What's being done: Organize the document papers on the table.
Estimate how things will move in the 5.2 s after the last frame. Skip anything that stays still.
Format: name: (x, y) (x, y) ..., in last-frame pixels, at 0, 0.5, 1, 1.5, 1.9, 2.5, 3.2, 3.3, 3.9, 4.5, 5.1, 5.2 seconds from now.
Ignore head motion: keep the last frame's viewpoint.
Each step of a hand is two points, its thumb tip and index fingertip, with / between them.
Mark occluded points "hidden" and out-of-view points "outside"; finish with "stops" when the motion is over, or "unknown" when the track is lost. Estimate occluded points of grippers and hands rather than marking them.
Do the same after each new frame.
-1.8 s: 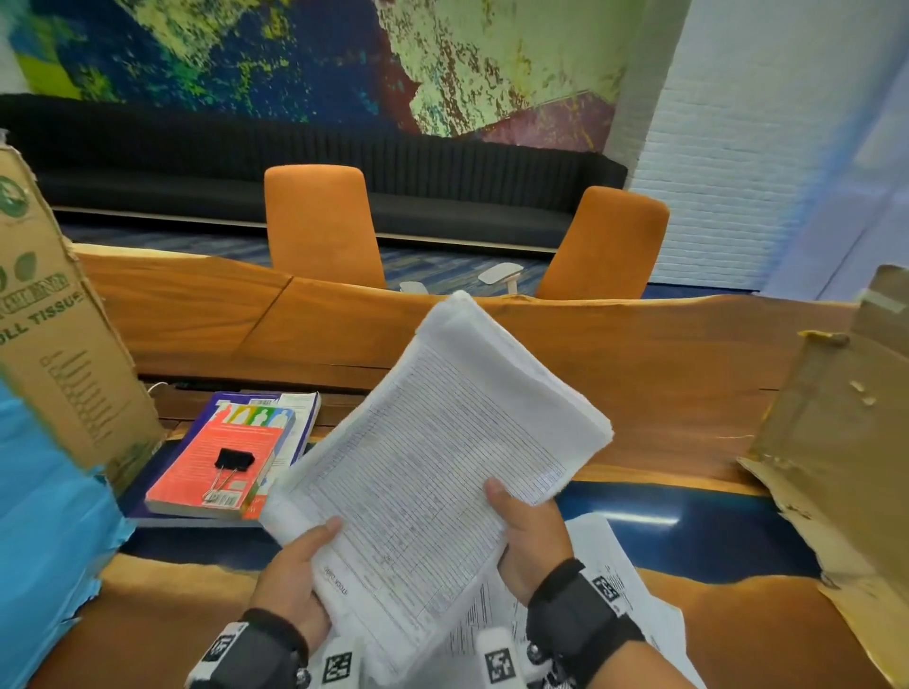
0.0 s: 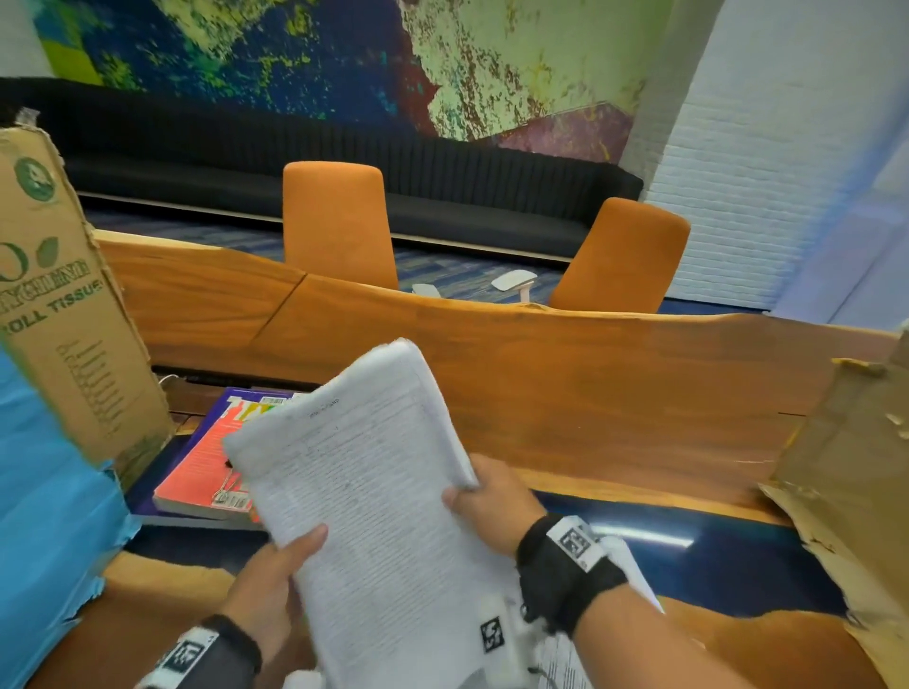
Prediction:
stack of printed papers: (384, 519) (360, 572) (339, 622) (319, 667) (318, 665) (310, 627) (274, 591) (256, 554) (380, 459) (468, 545) (465, 510) (462, 549)
printed sheets marked IT: (565, 656) outside outside outside outside (500, 629) (480, 607) (487, 617) outside hidden hidden hidden

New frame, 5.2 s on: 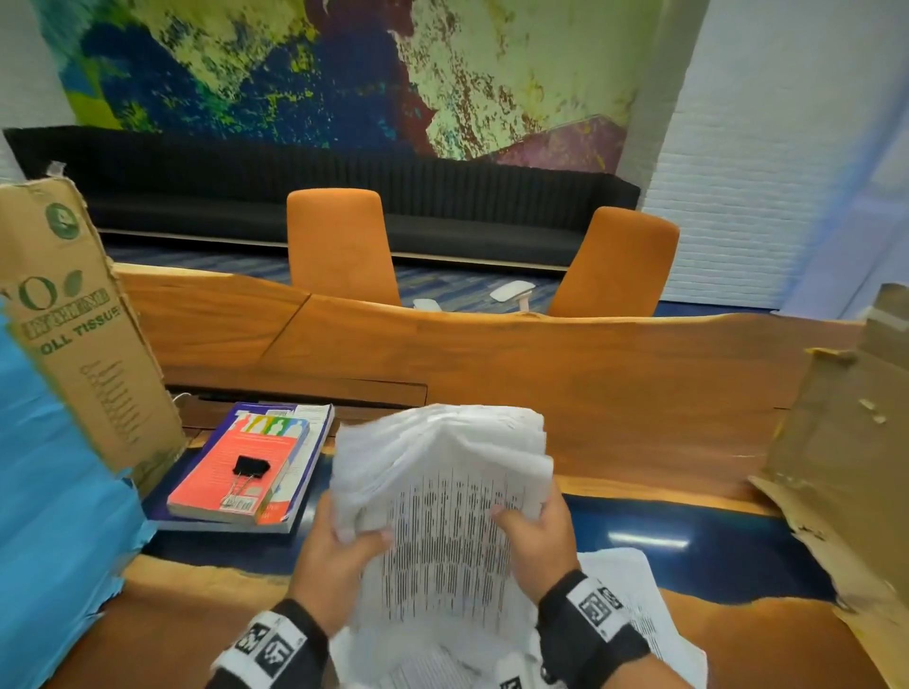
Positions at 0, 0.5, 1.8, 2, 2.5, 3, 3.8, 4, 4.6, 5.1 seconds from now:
stack of printed papers: (440, 533) (444, 527) (431, 539) (427, 538) (449, 563) (433, 551) (332, 673) (331, 678) outside outside
loose printed table sheets: (639, 611) (639, 611) (639, 611) (639, 611) (639, 611) (639, 611) outside outside outside outside
left hand: (403, 540)/(381, 486) (409, 500)/(397, 475) (311, 524)/(298, 486) (322, 541)/(323, 510) (346, 582)/(354, 547) (360, 506)/(331, 409) outside outside/(275, 685) stops
right hand: (494, 508)/(502, 467) (486, 521)/(485, 491) (527, 499)/(523, 495) (527, 506)/(521, 493) (556, 573)/(546, 527) (514, 478)/(504, 465) (557, 633)/(541, 560) (559, 634)/(541, 567) (621, 600)/(623, 589) (578, 668)/(576, 605)

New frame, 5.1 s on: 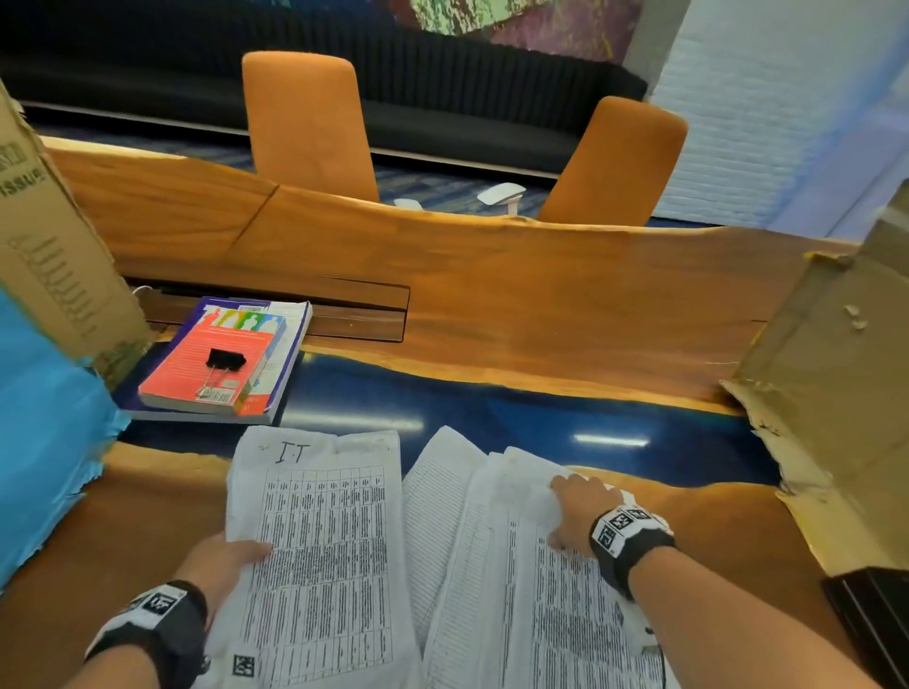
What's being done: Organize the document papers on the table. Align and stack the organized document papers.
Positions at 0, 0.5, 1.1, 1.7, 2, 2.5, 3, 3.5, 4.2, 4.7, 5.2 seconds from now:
stack of printed papers: (320, 561) (318, 554) (349, 481) (397, 483) (389, 495) (337, 535) (330, 536) (276, 473) (405, 515) (425, 528) (413, 527)
loose printed table sheets: (568, 604) (550, 567) (422, 466) hidden hidden hidden hidden hidden hidden hidden hidden
loose printed sheets: hidden hidden (545, 550) (545, 550) (545, 550) (512, 561) (508, 537) (506, 540) (484, 511) hidden hidden
left hand: (266, 555)/(266, 550) (268, 551)/(263, 547) (338, 424)/(346, 427) (358, 475)/(327, 440) (341, 475)/(333, 452) (281, 548)/(270, 537) (275, 548)/(264, 540) (221, 457)/(216, 440) (343, 526)/(340, 521) (317, 487)/(313, 508) (360, 500)/(366, 505)
right hand: (549, 537)/(550, 487) (567, 497)/(565, 487) (425, 378)/(414, 347) (412, 382)/(416, 379) (406, 384)/(411, 377) (494, 533)/(492, 465) (505, 463)/(504, 459) (521, 468)/(510, 448) (450, 425)/(462, 414) (530, 480)/(539, 478) (463, 493)/(467, 500)

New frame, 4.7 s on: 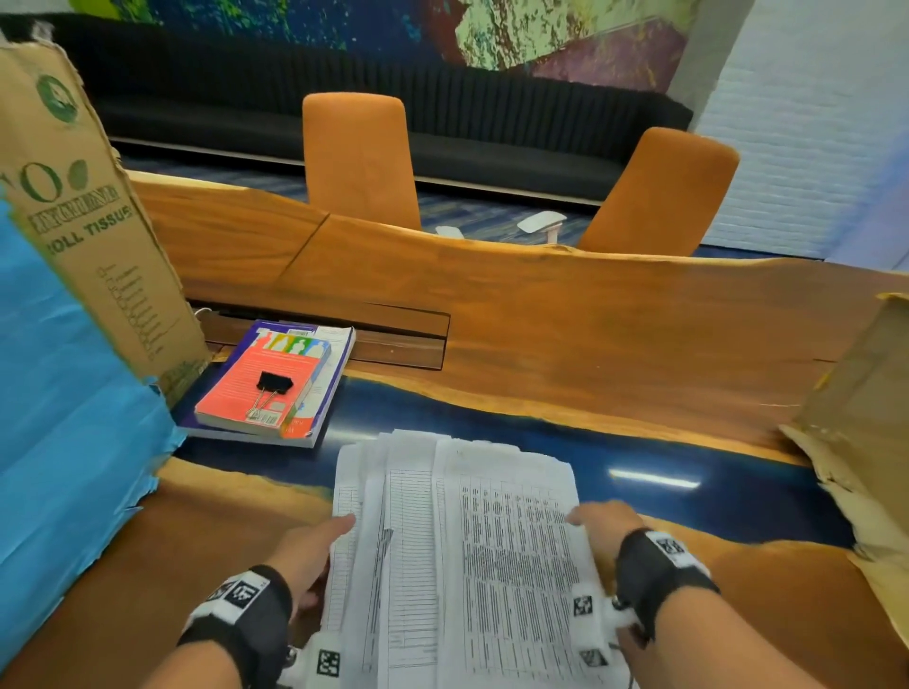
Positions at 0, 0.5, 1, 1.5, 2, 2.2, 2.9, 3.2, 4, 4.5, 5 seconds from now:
stack of printed papers: (462, 568) (448, 567) (459, 566) (442, 601) (451, 565) (470, 468) (458, 501) (460, 506) (497, 397) (504, 412) (502, 432)
left hand: (356, 518)/(350, 538) (398, 534)/(403, 540) (406, 547)/(414, 551) (308, 581)/(255, 585) (369, 559)/(374, 543) (376, 474)/(371, 443) (372, 502)/(374, 470) (383, 514)/(377, 481) (459, 406)/(445, 379) (451, 368)/(444, 343) (456, 414)/(447, 389)
right hand: (572, 525)/(581, 522) (501, 535)/(505, 541) (519, 559)/(520, 557) (557, 545)/(577, 558) (547, 534)/(538, 520) (577, 488)/(575, 462) (504, 478)/(499, 382) (490, 450)/(489, 450) (530, 428)/(539, 398) (575, 387)/(594, 359) (557, 417)/(558, 389)

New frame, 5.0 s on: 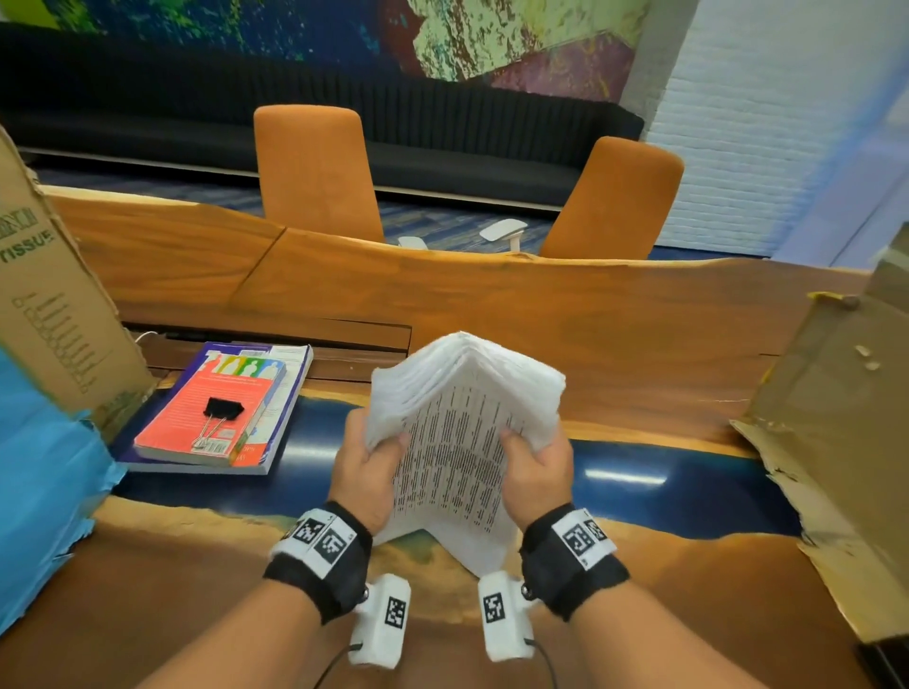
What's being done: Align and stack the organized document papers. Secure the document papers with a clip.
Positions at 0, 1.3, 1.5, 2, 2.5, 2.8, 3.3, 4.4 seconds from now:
stack of printed papers: (459, 448) (433, 580) stops
black binder clip: (223, 409) (223, 409) (223, 409) (251, 412) (279, 415) (368, 494) (415, 522) (407, 496)
left hand: (403, 435)/(396, 408) (363, 574)/(387, 538) (364, 574)/(386, 553) (233, 418)/(245, 373) (286, 418)/(281, 419) (381, 466)/(376, 489) (416, 477)/(433, 508) (385, 474)/(391, 481)
right hand: (507, 431)/(507, 402) (411, 526)/(413, 470) (383, 540)/(387, 490) (388, 546)/(388, 495) (386, 503)/(391, 471) (374, 484)/(371, 460) (431, 465)/(431, 469) (430, 498)/(444, 516)

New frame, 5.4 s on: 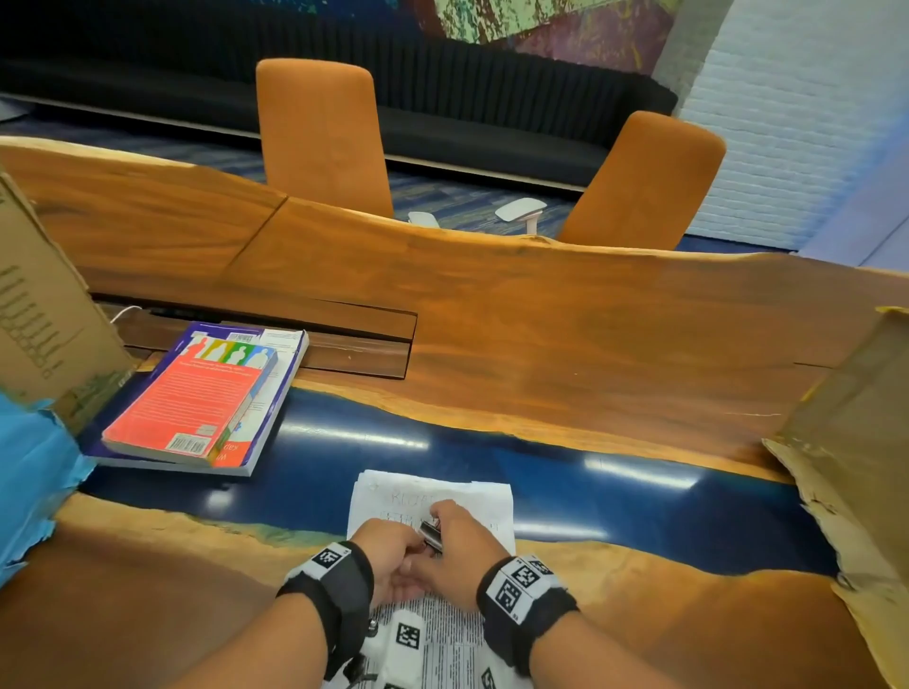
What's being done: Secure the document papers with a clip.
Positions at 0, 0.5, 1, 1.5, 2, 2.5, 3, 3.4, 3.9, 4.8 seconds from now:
stack of printed papers: (430, 590) (430, 590) (421, 587) (418, 581) (418, 581) (421, 582) (431, 606) (429, 627) (431, 652) (435, 649)
black binder clip: (430, 536) (433, 537) (427, 559) (430, 520) (441, 537) (446, 489) (443, 510) (431, 512) (439, 522) (448, 544)
left hand: (420, 543)/(432, 552) (413, 499)/(419, 469) (403, 490)/(399, 492) (414, 503)/(432, 464) (420, 520)/(424, 480) (400, 505)/(403, 506) (416, 501)/(422, 500) (416, 513)/(410, 513) (422, 517)/(417, 526) (400, 535)/(408, 527)
right hand: (401, 561)/(421, 520) (418, 554)/(435, 516) (420, 541)/(435, 508) (430, 534)/(446, 531) (439, 540)/(447, 513) (440, 493)/(451, 481) (437, 508)/(448, 489) (424, 517)/(429, 471) (436, 546)/(452, 536) (476, 559)/(482, 546)

